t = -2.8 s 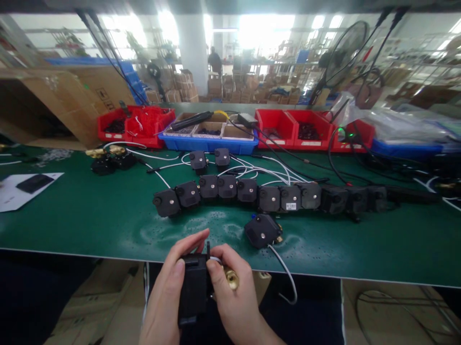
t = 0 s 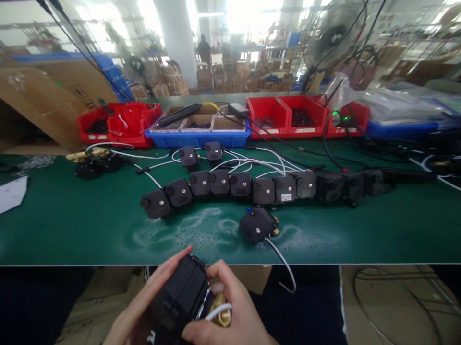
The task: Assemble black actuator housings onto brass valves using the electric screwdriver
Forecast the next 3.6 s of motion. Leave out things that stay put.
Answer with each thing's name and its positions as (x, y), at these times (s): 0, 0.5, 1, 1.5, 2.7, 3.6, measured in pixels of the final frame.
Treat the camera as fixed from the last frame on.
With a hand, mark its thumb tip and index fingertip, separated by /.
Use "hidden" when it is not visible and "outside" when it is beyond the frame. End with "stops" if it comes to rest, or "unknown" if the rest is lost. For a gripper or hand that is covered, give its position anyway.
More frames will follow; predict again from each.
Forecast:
black actuator housing cover: (178, 295) (176, 301) (185, 310) (220, 300) (328, 232) (325, 230)
actuator body with circuit board and brass valve: (210, 307) (207, 313) (214, 320) (250, 311) (347, 239) (339, 235)
left hand: (180, 323)/(173, 269) (189, 295)/(186, 259) unknown
right hand: outside/(195, 295) outside/(195, 289) (183, 334)/(193, 279) (222, 344)/(222, 283) (336, 227)/(333, 217) (330, 229)/(326, 220)

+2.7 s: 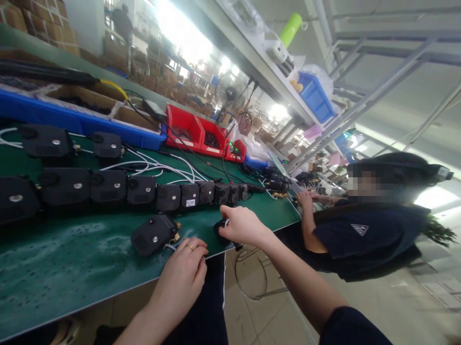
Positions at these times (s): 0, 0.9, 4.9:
left hand: (201, 253)/(212, 256) (205, 250)/(210, 241) unknown

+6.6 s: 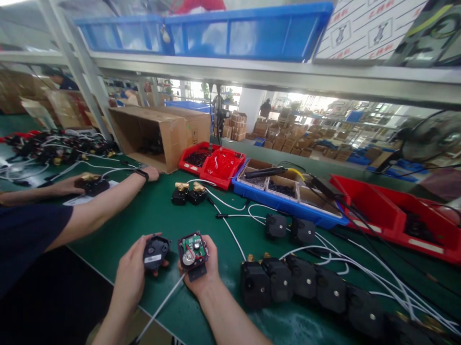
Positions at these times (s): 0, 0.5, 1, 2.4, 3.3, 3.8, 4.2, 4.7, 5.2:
black actuator housing cover: (156, 254) (159, 255) (169, 262) (165, 263) (165, 269) (165, 273) (162, 269) (171, 264) (169, 252)
actuator body with circuit board and brass valve: (193, 254) (194, 256) (196, 268) (194, 273) (192, 270) (193, 269) (189, 263) (187, 245) (187, 246)
left hand: (150, 234)/(160, 235) (156, 235)/(164, 236) (171, 244)/(174, 248) (183, 271)/(184, 256) (179, 267)/(184, 253) (179, 267)/(183, 254) (170, 266)/(168, 249) (173, 269)/(173, 249) (170, 259)/(174, 246)
right hand: (198, 234)/(193, 241) (197, 233)/(194, 243) (194, 236)/(198, 250) (192, 244)/(195, 254) (193, 241)/(195, 252) (192, 241)/(195, 252) (190, 237)/(192, 247) (195, 232)/(185, 235) (195, 229)/(188, 234)

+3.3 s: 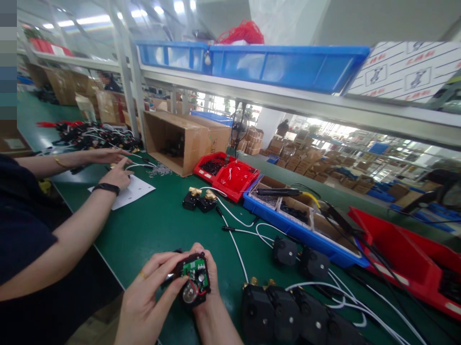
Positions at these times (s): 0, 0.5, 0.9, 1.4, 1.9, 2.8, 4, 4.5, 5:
black actuator housing cover: (171, 272) (170, 276) (167, 271) (172, 267) (172, 254) hidden hidden hidden hidden
actuator body with circuit board and brass valve: (194, 279) (195, 278) (192, 270) (193, 251) (192, 252) (188, 254) (197, 252) hidden hidden
left hand: (186, 273)/(191, 260) (185, 273)/(190, 260) (174, 269)/(175, 251) (173, 273)/(176, 252) (172, 261)/(178, 249) (169, 253)/(170, 245) (203, 248)/(196, 238) unknown
right hand: (200, 249)/(198, 260) (200, 249)/(199, 261) (197, 243)/(196, 254) (203, 239)/(192, 240) (202, 236)/(194, 240) (205, 228)/(193, 237) unknown

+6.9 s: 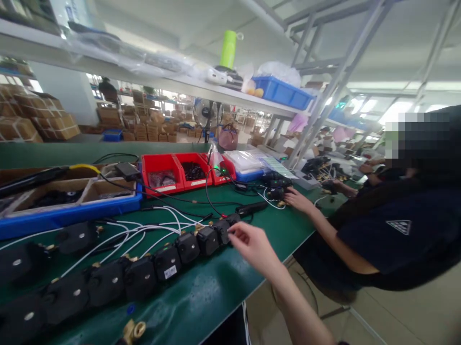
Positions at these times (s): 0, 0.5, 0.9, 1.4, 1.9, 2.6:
black electric screwdriver: (251, 208) (252, 209) (280, 206) (268, 271) (208, 311) (203, 312)
right hand: (232, 236)/(229, 234) (247, 209)/(247, 204) (268, 198)/(264, 194) (285, 236)/(253, 242) (221, 262)/(191, 267) (212, 257)/(186, 275)

